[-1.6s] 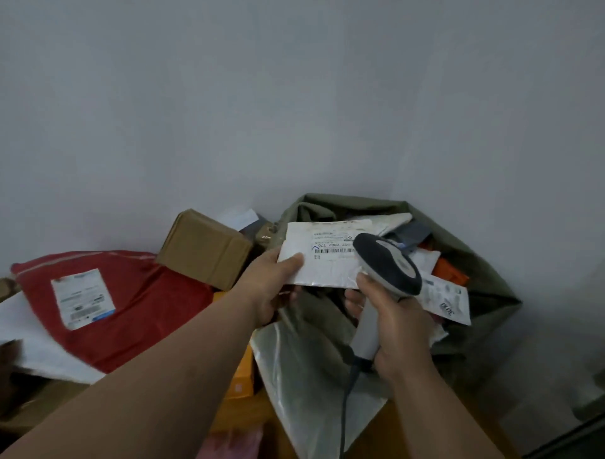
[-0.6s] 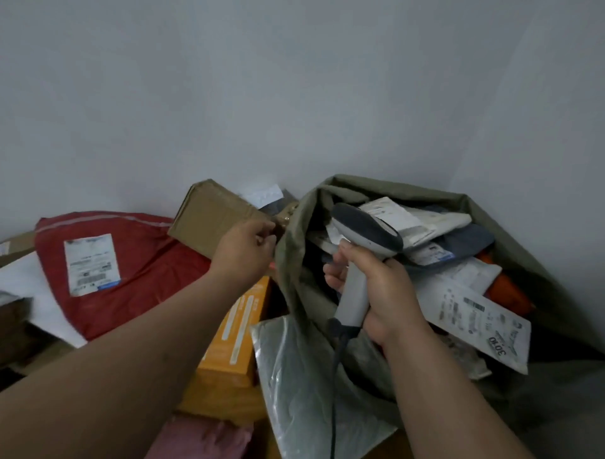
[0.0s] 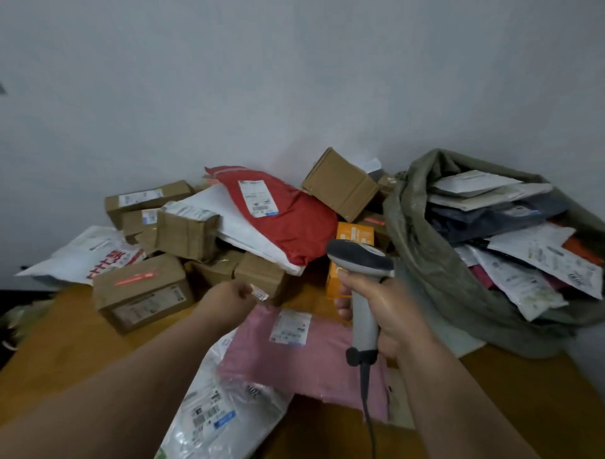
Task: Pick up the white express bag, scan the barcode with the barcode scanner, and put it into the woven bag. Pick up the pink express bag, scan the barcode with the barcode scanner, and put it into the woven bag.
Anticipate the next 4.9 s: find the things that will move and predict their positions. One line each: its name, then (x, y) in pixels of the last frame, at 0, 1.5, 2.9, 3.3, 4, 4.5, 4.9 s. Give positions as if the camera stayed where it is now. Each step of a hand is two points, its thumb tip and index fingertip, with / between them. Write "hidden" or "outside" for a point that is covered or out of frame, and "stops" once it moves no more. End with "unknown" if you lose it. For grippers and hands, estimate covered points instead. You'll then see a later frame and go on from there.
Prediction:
gray and black barcode scanner: (362, 281) (328, 366) (246, 369) (261, 380) (298, 387) (378, 344) (439, 280)
pink express bag: (307, 358) (267, 352) (219, 274) (223, 278) (236, 286) (281, 268) (370, 220)
left hand: (254, 297)/(253, 298) (218, 345)/(219, 339) (143, 259)/(148, 250) (150, 264)/(152, 255) (175, 275)/(181, 266) (238, 253)/(244, 244) (328, 199)/(334, 201)
right hand: (336, 272)/(336, 277) (301, 362)/(306, 367) (203, 377)/(213, 370) (217, 385)/(230, 389) (254, 395)/(262, 391) (346, 342)/(349, 335) (418, 265)/(409, 254)

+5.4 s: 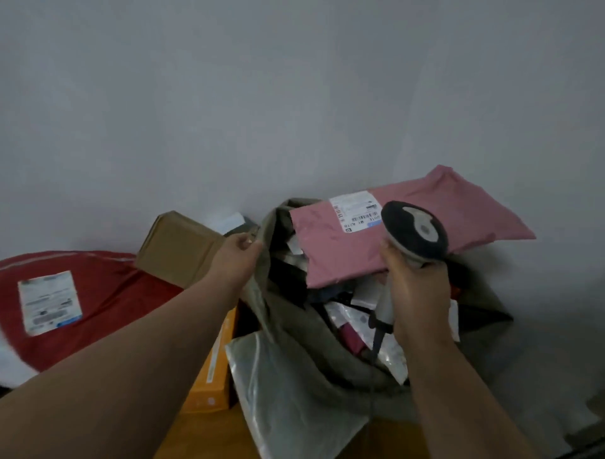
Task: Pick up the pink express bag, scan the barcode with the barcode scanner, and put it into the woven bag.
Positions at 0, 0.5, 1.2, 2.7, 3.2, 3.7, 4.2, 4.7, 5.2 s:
gray and black barcode scanner: (408, 251) (360, 233) (336, 242) (504, 341) (459, 336) (545, 249) (552, 255) (547, 266) (396, 378)
pink express bag: (392, 225) (345, 232) (355, 222) stops
green woven sack: (369, 312) (376, 287) (369, 283) (389, 272) (354, 275) (397, 271) (380, 288) (368, 284) (381, 267)
left hand: (263, 236)/(252, 238) (280, 206)/(285, 210) (272, 205)/(253, 200) (429, 292)/(419, 271) (403, 358)/(411, 327) (416, 321)/(394, 297) (407, 369)/(393, 350) (375, 336)/(362, 339) (218, 399)/(213, 409)
right hand: (375, 237)/(398, 232) (344, 235)/(347, 244) (323, 233)/(326, 231) (485, 328)/(483, 337) (445, 332)/(440, 334) (520, 240)/(521, 233) (526, 248)/(546, 255) (519, 257)/(518, 256) (360, 375)/(362, 369)

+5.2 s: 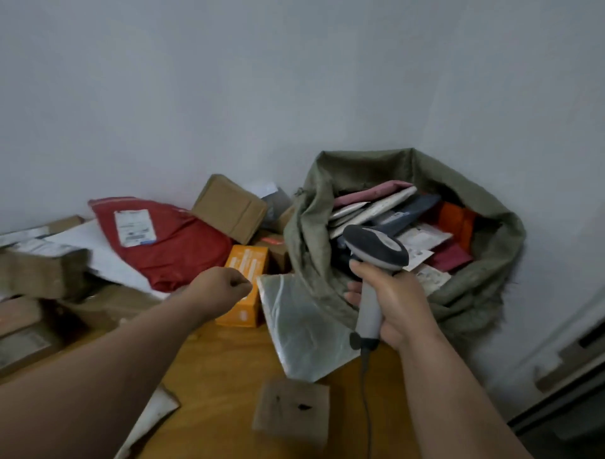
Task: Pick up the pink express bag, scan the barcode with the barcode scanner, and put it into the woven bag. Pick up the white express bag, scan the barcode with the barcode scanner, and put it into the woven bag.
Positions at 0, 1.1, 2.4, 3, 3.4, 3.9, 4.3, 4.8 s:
gray and black barcode scanner: (373, 270) (310, 298) (108, 325) (180, 351) (176, 387) (152, 398) (79, 385) outside
large white padded express bag marked 2002: (304, 326) (290, 330) outside (126, 423) (126, 427) (100, 406) (46, 324) outside
left hand: (252, 283)/(248, 292) (280, 314)/(278, 318) outside/(14, 250) (58, 404)/(47, 397) (88, 415)/(82, 415) (66, 380)/(69, 376) outside outside
right hand: (349, 265)/(352, 265) (291, 302)/(293, 299) (64, 323)/(95, 311) (153, 345)/(167, 345) (150, 384)/(161, 382) (127, 396)/(134, 399) (47, 385)/(52, 404) outside

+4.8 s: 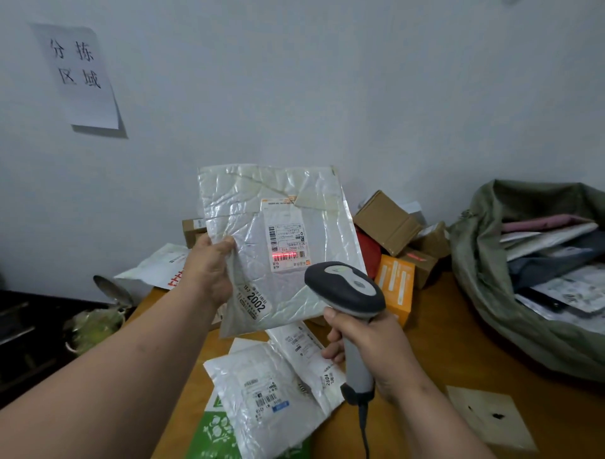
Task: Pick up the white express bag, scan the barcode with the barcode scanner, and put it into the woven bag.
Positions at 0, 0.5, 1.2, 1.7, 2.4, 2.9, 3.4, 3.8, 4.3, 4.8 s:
gray and black barcode scanner: (349, 312) (356, 318) (384, 311) (573, 312) outside (573, 233) (598, 245) (529, 270) (514, 366) (528, 410)
large white padded express bag marked 2002: (281, 246) (286, 250) (314, 247) (459, 233) (583, 239) (544, 229) (539, 231) stops
left hand: (235, 241)/(234, 229) (242, 242)/(240, 230) (278, 236)/(278, 227) (421, 221)/(421, 211) (541, 235)/(527, 230) (526, 246)/(525, 233) (507, 235)/(495, 230) (402, 263)/(392, 262) (394, 351)/(384, 348) (459, 404)/(452, 407)
right hand: (323, 312)/(326, 323) (329, 316)/(331, 321) (360, 306)/(363, 312) (540, 293)/(556, 294) outside (561, 222)/(555, 226) (581, 236)/(572, 242) (508, 259)/(502, 264) (489, 361)/(493, 365) (510, 411)/(514, 420)

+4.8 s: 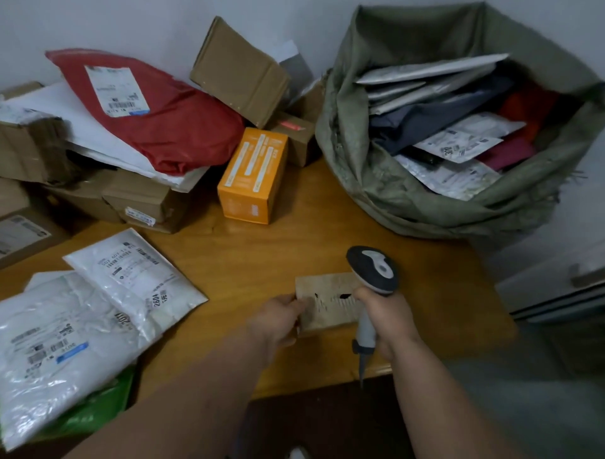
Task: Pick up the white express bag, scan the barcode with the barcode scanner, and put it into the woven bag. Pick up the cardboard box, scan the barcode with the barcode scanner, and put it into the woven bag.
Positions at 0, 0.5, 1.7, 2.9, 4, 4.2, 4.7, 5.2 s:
gray and black barcode scanner: (371, 288) (358, 279) (236, 245) (159, 270) (213, 239) (228, 236) (355, 205) (443, 123)
small cardboard box labeled 060: (328, 302) (287, 282) (179, 227) (151, 187) (176, 185) (182, 184) (244, 169) (340, 108)
left hand: (303, 296)/(300, 298) (239, 256)/(249, 267) (107, 269)/(150, 246) (128, 250)/(98, 192) (154, 241)/(116, 187) (165, 240)/(129, 183) (245, 204)/(226, 165) (350, 75)/(333, 93)
right hand: (353, 292)/(357, 300) (330, 274)/(334, 264) (164, 240)/(203, 200) (84, 274)/(105, 284) (146, 243)/(176, 264) (171, 238)/(187, 260) (316, 210)/(324, 221) (412, 111)/(416, 112)

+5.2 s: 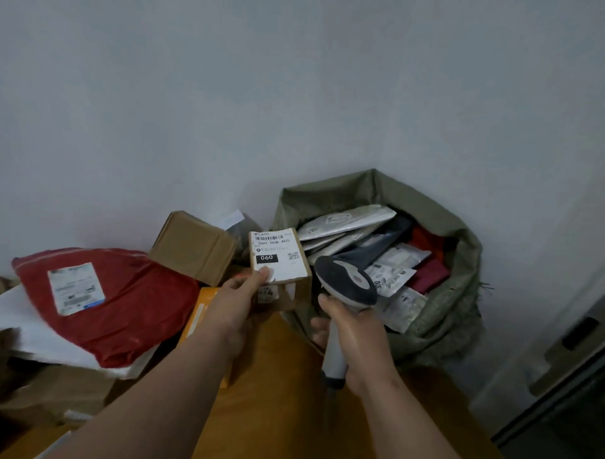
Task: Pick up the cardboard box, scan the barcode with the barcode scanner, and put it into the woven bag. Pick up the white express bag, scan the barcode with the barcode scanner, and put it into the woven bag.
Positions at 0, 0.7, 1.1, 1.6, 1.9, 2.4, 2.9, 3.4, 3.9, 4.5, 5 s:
gray and black barcode scanner: (343, 303) (361, 239) (269, 281) (67, 433) (78, 458) outside outside outside outside outside (211, 368)
small cardboard box labeled 060: (280, 265) (334, 205) stops
narrow white express bag marked 2604: outside outside outside outside outside outside outside outside outside outside (172, 337)
left hand: (269, 270)/(262, 276) (309, 219)/(310, 219) (183, 279)/(190, 284) outside outside outside outside outside outside outside (163, 345)/(172, 333)
right hand: (317, 298)/(322, 295) (344, 234)/(343, 236) (247, 278)/(249, 282) (26, 443)/(35, 439) outside outside outside outside outside outside (175, 372)/(184, 372)

